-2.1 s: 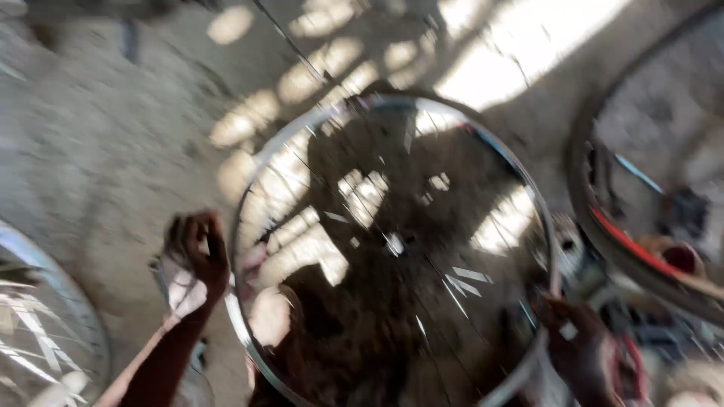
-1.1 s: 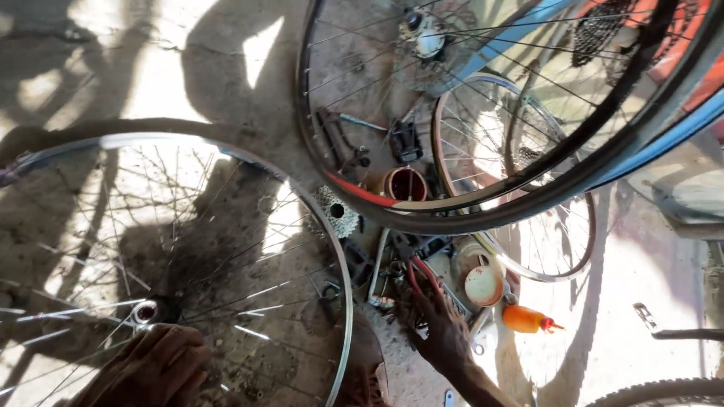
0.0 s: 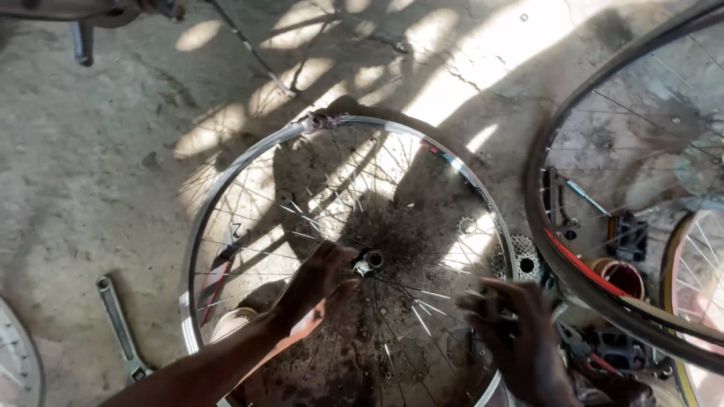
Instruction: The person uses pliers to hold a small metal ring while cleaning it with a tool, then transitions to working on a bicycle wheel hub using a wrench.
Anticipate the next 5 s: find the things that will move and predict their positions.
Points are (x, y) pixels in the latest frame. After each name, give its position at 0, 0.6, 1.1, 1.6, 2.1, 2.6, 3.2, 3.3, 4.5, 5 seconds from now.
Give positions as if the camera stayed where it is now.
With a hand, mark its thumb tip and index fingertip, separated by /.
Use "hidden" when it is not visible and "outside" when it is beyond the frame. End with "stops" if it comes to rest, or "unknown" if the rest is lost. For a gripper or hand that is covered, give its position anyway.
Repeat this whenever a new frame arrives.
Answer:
flat metal wrench with socket head: (486, 314) (396, 269) (389, 275) (396, 278) (402, 275) (401, 266) (400, 270) (400, 270) (390, 300) (336, 278)
left hand: (353, 279)/(357, 258) (363, 279)/(369, 253) (369, 278)/(373, 252) (366, 281)/(370, 253) (360, 280)/(365, 255) (361, 282)/(368, 257) (363, 280)/(368, 255) (364, 279)/(369, 254) (382, 347)/(390, 312) (324, 315)/(323, 297)
right hand: (473, 319)/(488, 287) (386, 273)/(385, 244) (380, 280)/(380, 246) (381, 285)/(384, 252) (390, 280)/(397, 249) (392, 274)/(391, 245) (392, 277)/(391, 247) (390, 279)/(390, 247) (405, 288)/(426, 271) (579, 374)/(576, 353)

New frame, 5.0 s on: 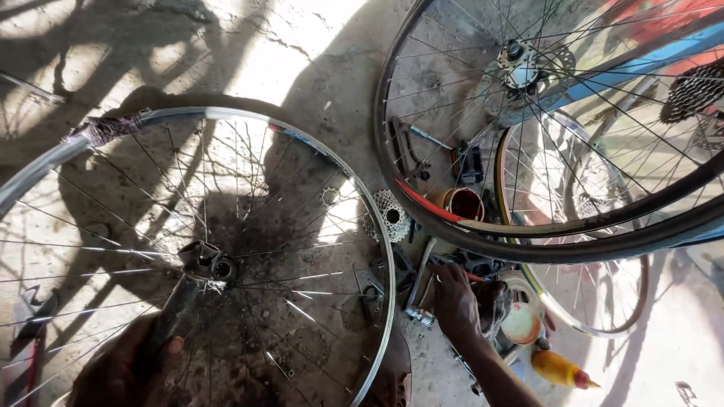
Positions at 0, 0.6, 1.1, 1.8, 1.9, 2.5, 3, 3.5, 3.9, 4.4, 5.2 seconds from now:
flat metal wrench with socket head: (179, 303) (156, 306) (177, 312) (187, 311) (187, 312) (183, 313) (184, 313) (183, 312) (185, 313) (150, 305) (183, 315)
long steel bar tool: (420, 276) (418, 266) (435, 269) (383, 277) (377, 277) (253, 272) (235, 259) (236, 262) (235, 270) (275, 243) (269, 260)
left hand: (174, 352)/(170, 331) (163, 340)/(158, 349) (172, 340)/(164, 351) (179, 341)/(165, 347) (180, 340)/(165, 347) (174, 341)/(158, 342) (174, 344)/(157, 341) (174, 346)/(155, 329) (174, 348)/(150, 324) (148, 343)/(140, 349) (176, 346)/(162, 349)
right hand: (438, 288)/(433, 271) (402, 299)/(414, 287) (435, 302)/(429, 303) (396, 312)/(388, 316) (391, 312)/(382, 313) (287, 306)/(291, 304) (267, 296)/(270, 294) (267, 299)/(271, 297) (271, 299)/(278, 299) (298, 288)/(294, 281) (290, 303)/(291, 302)

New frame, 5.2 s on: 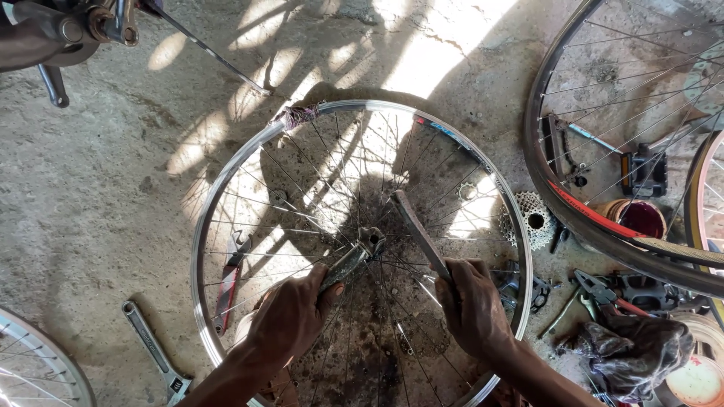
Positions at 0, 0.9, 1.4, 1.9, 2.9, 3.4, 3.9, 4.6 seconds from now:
flat metal wrench with socket head: (345, 266) (348, 267) (334, 255) (350, 263) (326, 252) (319, 250) (349, 263) (349, 269)
long steel bar tool: (423, 237) (397, 243) (428, 232) (421, 234) (437, 236) (433, 242) (469, 259) (400, 248)
left hand: (338, 289)/(327, 288) (339, 294)/(323, 266) (331, 280)/(323, 285) (341, 286)/(331, 283) (324, 280)/(318, 288) (315, 278)/(310, 292) (341, 283)/(331, 291) (340, 294)/(323, 271)
right hand: (438, 282)/(437, 281) (421, 280)/(423, 280) (446, 274)/(444, 270) (439, 276)/(439, 274) (454, 278)/(449, 278) (453, 281)/(453, 286) (485, 295)/(482, 293) (428, 284)/(430, 280)

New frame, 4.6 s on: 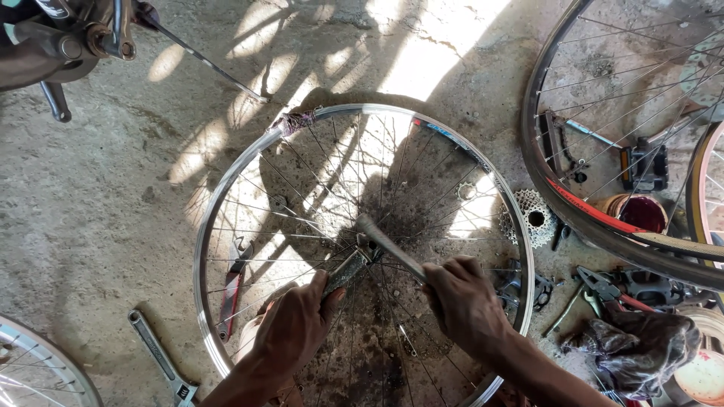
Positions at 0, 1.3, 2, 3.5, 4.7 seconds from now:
flat metal wrench with socket head: (345, 272) (325, 266) (343, 273) (208, 238) (330, 270)
long steel bar tool: (395, 250) (527, 261) (541, 278) (576, 287) (571, 299)
left hand: (337, 298)/(319, 275) (321, 290)/(315, 305) (337, 293)/(329, 306) (218, 283)/(222, 276) (316, 292)/(315, 300)
right hand: (424, 285)/(426, 281) (540, 299)/(544, 295) (552, 312)/(557, 311) (590, 326)/(599, 321) (571, 326)/(585, 319)

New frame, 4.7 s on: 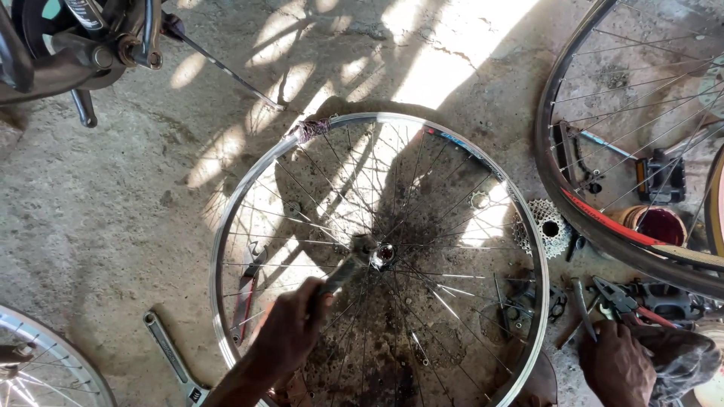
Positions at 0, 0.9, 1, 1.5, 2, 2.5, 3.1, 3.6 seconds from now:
flat metal wrench with socket head: (342, 275) (361, 279) (361, 278) (362, 278) (361, 280) (355, 279) (159, 272) (183, 271)
long steel bar tool: (585, 313) (543, 275) (517, 268) (444, 269) (412, 257) (460, 246) (516, 268) (594, 299)
left hand: (328, 296)/(326, 304) (349, 299)/(346, 307) (350, 299)/(347, 306) (350, 299)/(346, 306) (351, 301)/(345, 307) (341, 300)/(339, 308) (167, 291)/(168, 305) (179, 299)/(164, 295)
right hand: (585, 340)/(600, 333) (555, 302)/(557, 296) (533, 296)/(534, 289) (465, 295)/(464, 291) (436, 279)/(437, 275) (486, 274)/(489, 269) (558, 321)/(557, 301) (549, 339)/(550, 314)

